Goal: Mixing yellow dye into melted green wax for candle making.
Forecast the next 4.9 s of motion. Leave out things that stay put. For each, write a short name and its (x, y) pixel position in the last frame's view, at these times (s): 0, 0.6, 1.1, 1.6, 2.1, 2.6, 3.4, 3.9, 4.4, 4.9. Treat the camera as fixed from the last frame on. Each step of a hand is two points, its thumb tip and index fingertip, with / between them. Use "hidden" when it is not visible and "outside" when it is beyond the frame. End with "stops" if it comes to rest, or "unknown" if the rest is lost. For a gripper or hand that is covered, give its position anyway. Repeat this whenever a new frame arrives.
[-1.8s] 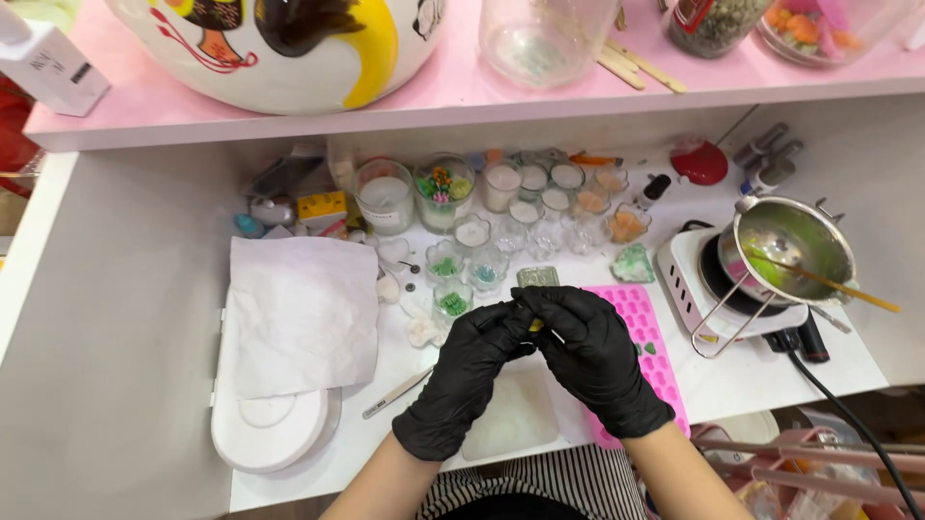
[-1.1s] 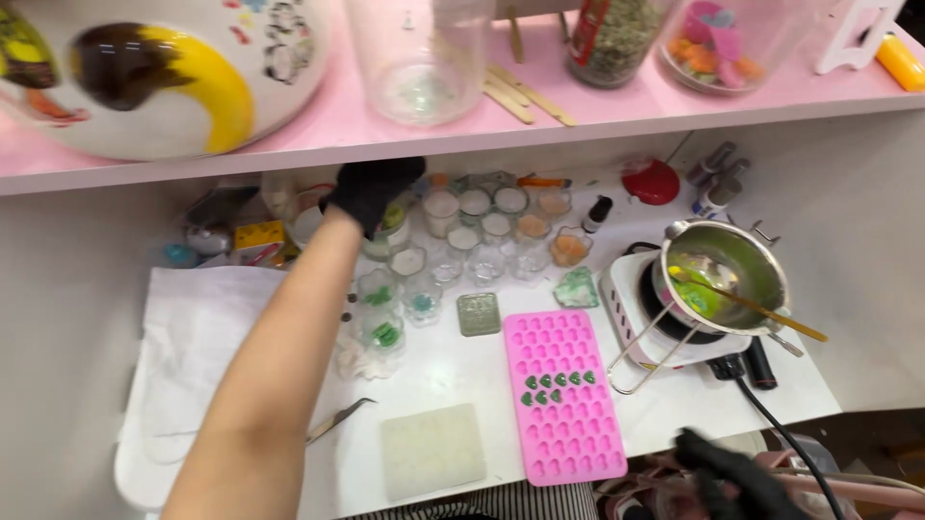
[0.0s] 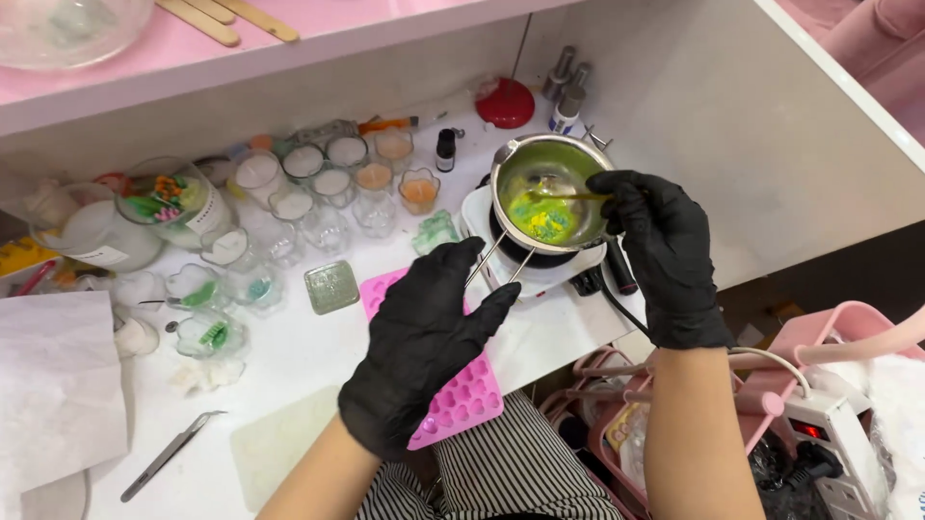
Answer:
steel melting pot with wire handle: (552, 195) (557, 197) (543, 192) (547, 182) stops
long gold stirring spoon: (590, 196) (598, 196) (561, 170) (610, 166) (609, 155) (594, 159) (596, 157) (587, 149) (589, 155) (570, 157)
left hand: (503, 295)/(476, 245) (530, 311)/(521, 254) (512, 294)/(507, 249) (501, 283)/(507, 242) stops
right hand: (632, 190)/(615, 180) (642, 199)/(628, 186) (582, 185)/(576, 166) (625, 176)/(612, 174) (641, 178)/(630, 173) (625, 193)/(625, 180) (628, 179)/(616, 172) (632, 172)/(616, 167) (633, 176)/(619, 172) (611, 178)/(601, 170)

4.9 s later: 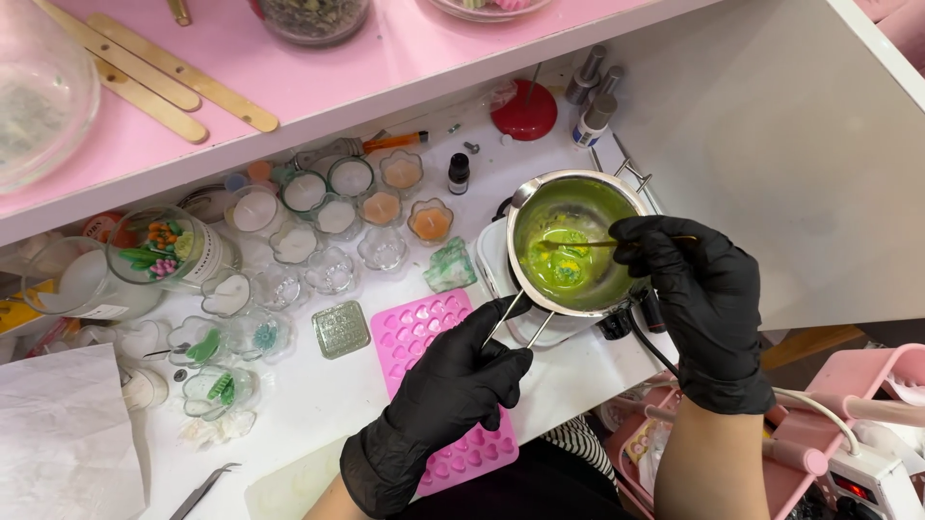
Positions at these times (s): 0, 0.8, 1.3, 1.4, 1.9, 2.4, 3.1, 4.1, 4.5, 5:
long gold stirring spoon: (617, 243) (674, 242) (659, 265) (670, 262) (691, 252) (674, 262) (669, 267) (695, 254) (696, 246) (685, 255)
right hand: (660, 240)/(646, 227) (713, 238)/(697, 234) (708, 251)/(686, 246) (716, 254)/(693, 249) (737, 260)/(724, 253) (722, 261)/(707, 254) (723, 258)/(702, 253) (754, 258)/(739, 251) (744, 258)/(738, 251) (730, 265)/(730, 257)

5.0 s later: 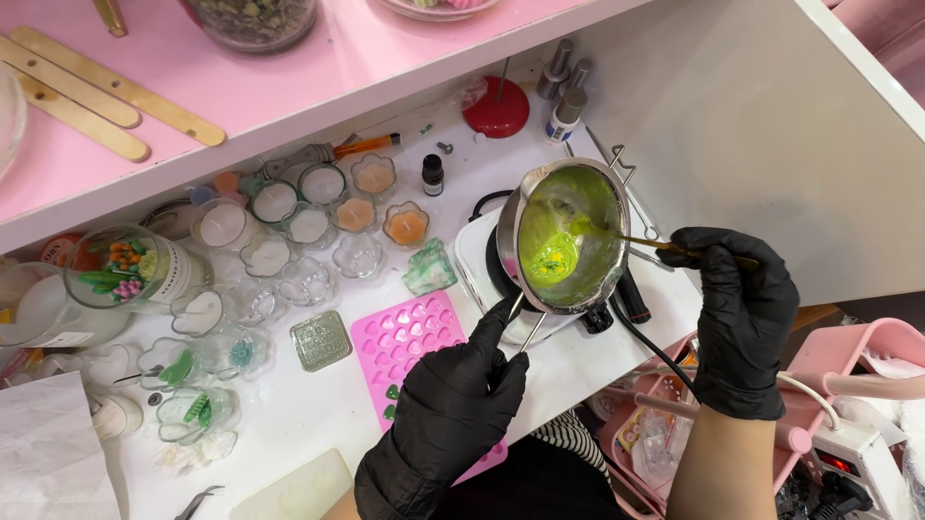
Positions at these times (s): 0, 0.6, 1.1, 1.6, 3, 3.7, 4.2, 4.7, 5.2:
long gold stirring spoon: (663, 246) (652, 252) (631, 234) (601, 249) (585, 290) (600, 295) (600, 284) (587, 284) (585, 278)
left hand: (520, 368)/(512, 293) (516, 367)/(511, 298) (515, 368)/(513, 311) (505, 369)/(505, 316) (508, 369)/(509, 323) stops
right hand: (709, 254)/(708, 246) (691, 257)/(689, 241) (646, 242)/(650, 229) (634, 260)/(628, 244) (606, 299)/(613, 285) (616, 290)/(618, 284) (615, 277)/(618, 267) (605, 283)/(608, 278) (603, 274)/(596, 268)

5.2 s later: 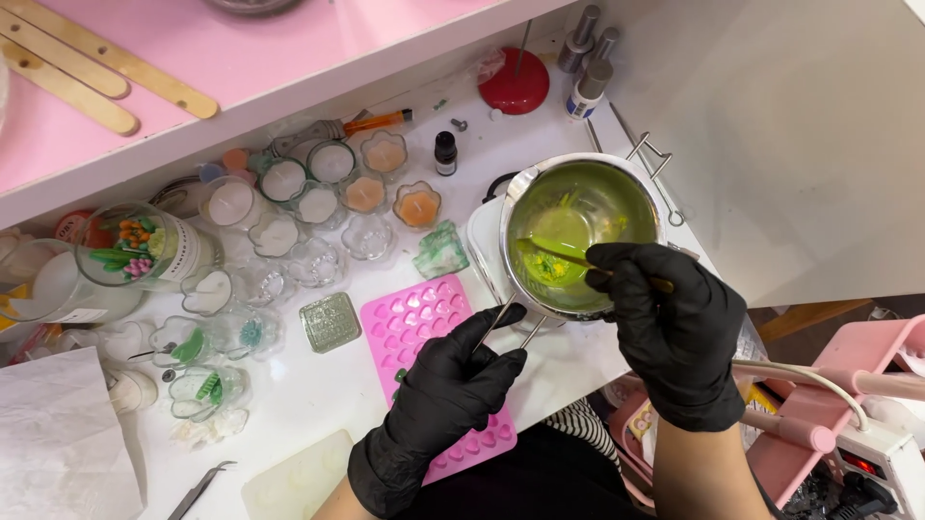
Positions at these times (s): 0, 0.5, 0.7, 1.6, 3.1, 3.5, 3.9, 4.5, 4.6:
long gold stirring spoon: (596, 266) (676, 259) (684, 261) (673, 276) (675, 257) (676, 238) (634, 217) (661, 223) (659, 217)
left hand: (517, 362)/(520, 314) (521, 362)/(519, 308) (528, 362)/(521, 299) (534, 369)/(527, 302) (523, 362)/(519, 306) (515, 351)/(512, 288) (466, 346)/(460, 290) (497, 370)/(477, 296) (496, 369)/(476, 297)
right hand: (614, 262)/(608, 256) (712, 258)/(712, 252) (740, 246)/(724, 251) (726, 270)/(720, 263) (715, 251)/(707, 248) (721, 232)/(719, 226) (673, 221)/(666, 207) (700, 208)/(682, 202) (705, 203)/(687, 196)

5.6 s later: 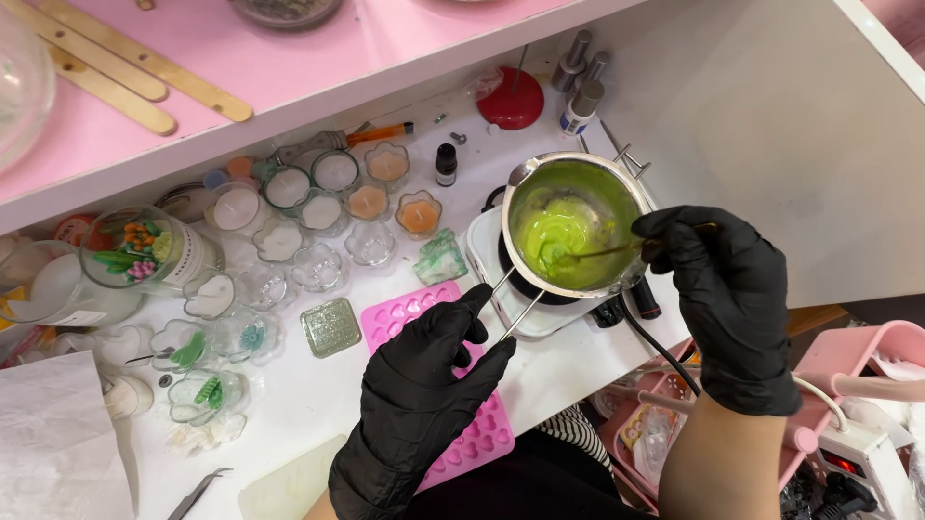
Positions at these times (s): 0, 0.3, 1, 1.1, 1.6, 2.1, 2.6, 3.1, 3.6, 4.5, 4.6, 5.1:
long gold stirring spoon: (632, 246) (642, 233) (618, 232) (646, 231) (651, 235) (649, 242) (650, 235) (655, 224) (646, 238) (670, 203) (659, 216) (655, 218)
left hand: (506, 356)/(490, 287) (505, 355)/(488, 285) (505, 352)/(489, 285) (506, 352)/(488, 285) (508, 355)/(491, 285) (508, 356)/(491, 286) (507, 356)/(490, 286) (506, 358)/(489, 287) (505, 356)/(488, 287) (518, 351)/(514, 283) stops
right hand: (680, 232)/(666, 221) (682, 234)/(678, 216) (667, 223)/(649, 212) (686, 214)/(669, 208) (702, 218)/(687, 211) (700, 223)/(685, 216) (701, 214)/(683, 213) (711, 204)/(692, 208) (697, 214)/(684, 216) (702, 188)/(690, 187) (697, 192)/(684, 188) (691, 198)/(677, 194)

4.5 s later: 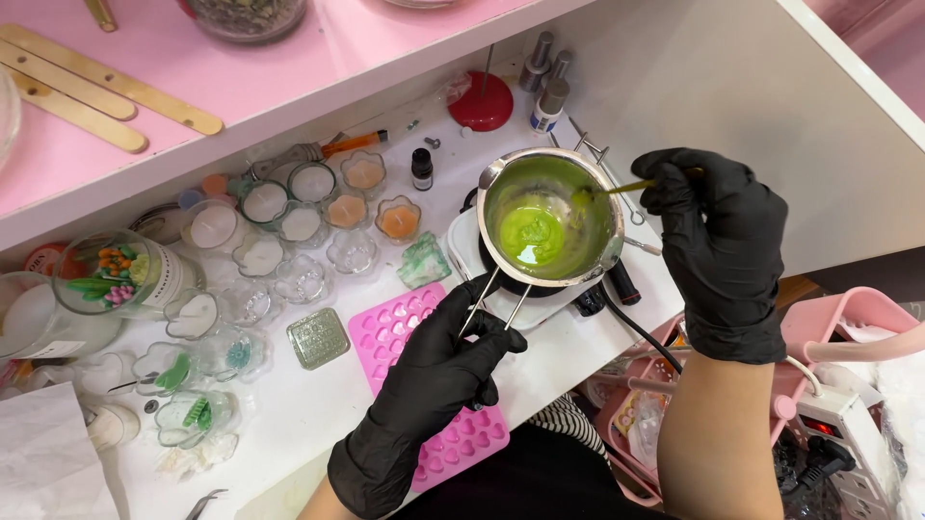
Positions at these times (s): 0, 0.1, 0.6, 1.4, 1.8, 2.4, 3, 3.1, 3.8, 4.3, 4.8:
steel melting pot with wire handle: (551, 218) (550, 219) (550, 219) (549, 218) (542, 218) (542, 218) (541, 220) stops
long gold stirring spoon: (637, 185) (628, 199) (625, 201) (634, 178) (590, 134) (543, 129) (546, 130) (546, 131) (596, 158) (598, 167) (603, 176)
left hand: (506, 339)/(498, 274) (506, 340)/(498, 275) (502, 342)/(497, 275) (502, 343)/(498, 274) (490, 325)/(496, 277) (485, 320)/(501, 283) (485, 321)/(501, 288) (485, 321)/(501, 288) (490, 335)/(517, 313) (494, 333)/(518, 316) (505, 337)/(526, 319)
right hand: (665, 168)/(654, 169) (660, 173)/(649, 170) (656, 180)/(643, 177) (675, 156)/(661, 148) (614, 103)/(598, 98) (554, 91)/(548, 90) (567, 111)/(557, 97) (564, 107)/(555, 100) (627, 143)/(604, 129) (636, 165)/(610, 143) (640, 177)/(612, 157)

